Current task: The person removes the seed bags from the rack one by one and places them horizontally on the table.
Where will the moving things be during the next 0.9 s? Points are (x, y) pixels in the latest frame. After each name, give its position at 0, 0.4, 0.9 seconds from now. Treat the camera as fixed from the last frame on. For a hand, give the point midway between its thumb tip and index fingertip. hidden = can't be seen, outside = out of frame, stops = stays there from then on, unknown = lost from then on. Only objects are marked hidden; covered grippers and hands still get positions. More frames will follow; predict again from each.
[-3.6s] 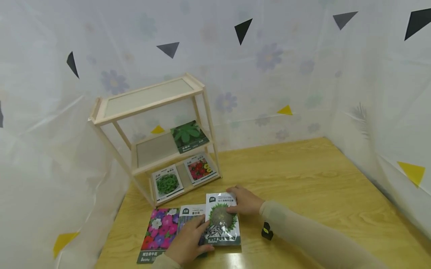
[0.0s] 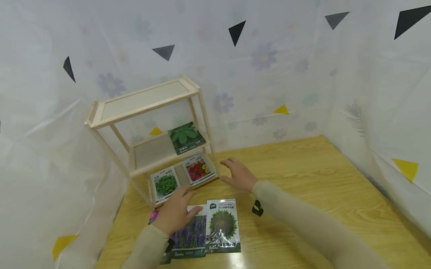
left hand: (202, 200) (187, 165) (178, 145)
right hand: (221, 170) (211, 155) (200, 148)

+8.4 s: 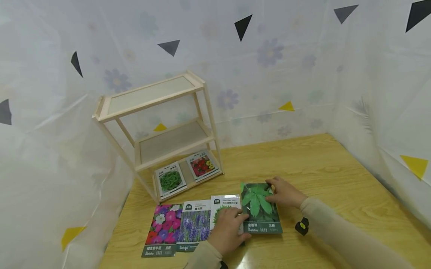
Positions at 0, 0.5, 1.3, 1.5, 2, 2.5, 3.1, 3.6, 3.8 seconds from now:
dark green mimosa seed bag: (260, 208) (259, 211) (259, 213) (259, 213) (259, 213) (260, 213) (259, 218) stops
left hand: (253, 226) (252, 229) (252, 230) (252, 231) (252, 231) (252, 231) (238, 216) (186, 183) (177, 181)
right hand: (267, 190) (265, 194) (264, 195) (263, 195) (263, 195) (263, 195) (264, 188) (223, 186) (203, 185)

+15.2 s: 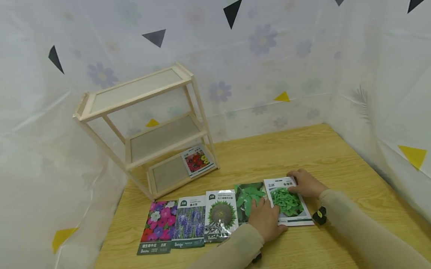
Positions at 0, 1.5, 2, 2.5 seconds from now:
left hand: (285, 219) (283, 219) (268, 199) (219, 175)
right hand: (288, 183) (286, 181) (284, 171) (247, 171)

